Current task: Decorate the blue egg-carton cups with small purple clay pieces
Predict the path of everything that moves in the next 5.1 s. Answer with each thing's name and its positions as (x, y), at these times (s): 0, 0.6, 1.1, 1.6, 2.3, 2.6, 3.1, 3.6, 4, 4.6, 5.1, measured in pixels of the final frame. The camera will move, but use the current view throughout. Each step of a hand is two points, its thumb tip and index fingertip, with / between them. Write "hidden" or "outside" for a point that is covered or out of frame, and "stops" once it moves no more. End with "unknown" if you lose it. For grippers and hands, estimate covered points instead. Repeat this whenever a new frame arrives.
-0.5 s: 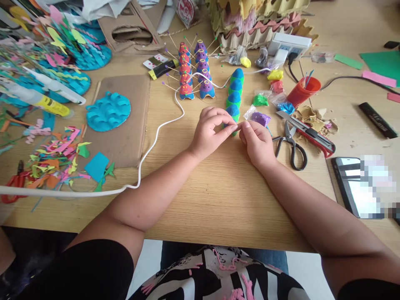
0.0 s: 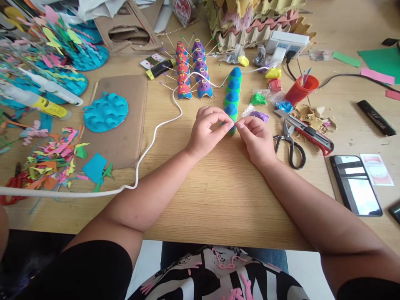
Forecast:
left hand: (233, 121)/(229, 124) (231, 122)/(229, 123) (225, 134)/(228, 118) stops
right hand: (236, 120)/(237, 127) (235, 120)/(236, 127) (229, 122)/(236, 130) (227, 125)/(234, 131) (227, 128)/(233, 132) (227, 128)/(233, 132) (226, 128)/(234, 132) (229, 129)/(237, 131) (227, 126)/(237, 128) stops

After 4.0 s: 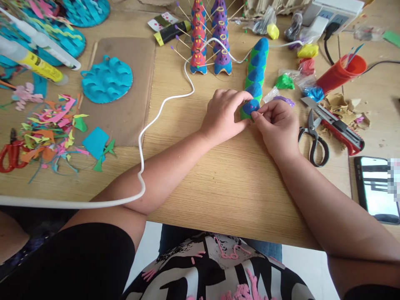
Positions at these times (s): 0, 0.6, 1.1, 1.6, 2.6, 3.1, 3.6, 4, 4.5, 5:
small purple clay piece: (252, 112) (254, 110) (252, 111) (256, 113) (264, 118) (261, 108) (261, 108) (261, 107) (261, 107) hidden
left hand: (247, 117)/(251, 103) (245, 117)/(251, 103) (243, 118)/(250, 103) (243, 121)/(250, 105) (258, 118)/(252, 114) (253, 112)/(254, 101) (242, 101)/(245, 93) (242, 104)/(248, 98) (244, 105)/(249, 102) (244, 105)/(249, 103)
right hand: (247, 110)/(258, 114) (248, 109)/(257, 112) (245, 111)/(258, 112) (282, 89)/(269, 105) (331, 75)/(266, 82) (272, 102)/(261, 112) (282, 91)/(268, 116) (274, 95)/(265, 115) (266, 100)/(261, 113) (281, 87)/(269, 119)

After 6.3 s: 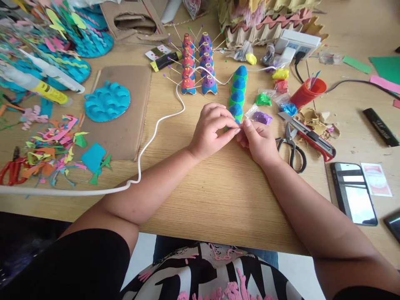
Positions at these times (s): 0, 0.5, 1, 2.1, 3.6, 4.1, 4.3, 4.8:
left hand: (237, 127)/(233, 128) (233, 124)/(235, 119) (231, 122)/(234, 119) (238, 128)/(233, 128) (233, 124)/(234, 122) stops
right hand: (243, 117)/(239, 140) (245, 118)/(245, 125) (255, 110)/(248, 131) (242, 118)/(240, 138) (239, 122)/(241, 124) (236, 125)/(238, 127) stops

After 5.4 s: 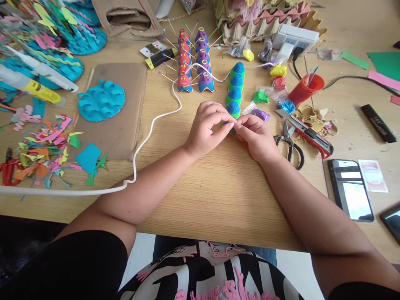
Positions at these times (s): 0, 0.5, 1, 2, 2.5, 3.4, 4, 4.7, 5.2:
left hand: (233, 122)/(232, 123) (233, 120)/(230, 123) (232, 119)/(233, 119) (234, 123)/(233, 121) (232, 123)/(234, 113) (233, 125)/(234, 115) (232, 124)/(232, 122) (233, 125)/(234, 114) (233, 122)/(231, 121)

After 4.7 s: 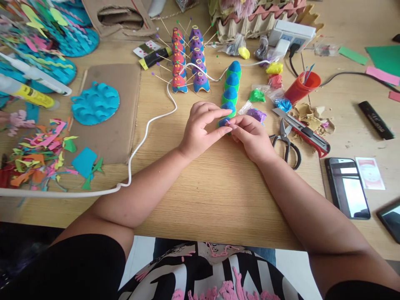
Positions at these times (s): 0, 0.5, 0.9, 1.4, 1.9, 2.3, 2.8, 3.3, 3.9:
left hand: (229, 126)/(229, 114) (229, 122)/(227, 121) (229, 122)/(226, 122) (230, 123)/(224, 124) (229, 123)/(225, 123) (229, 123)/(223, 123) (228, 123)/(229, 117) (229, 124)/(228, 120) (230, 124)/(225, 121)
right hand: (229, 124)/(228, 125) (228, 123)/(229, 127) (228, 123)/(228, 126) (229, 120)/(230, 130) (230, 120)/(231, 131) (231, 119)/(231, 131) (232, 120)/(232, 129) (232, 118)/(232, 132) (231, 120)/(231, 133)

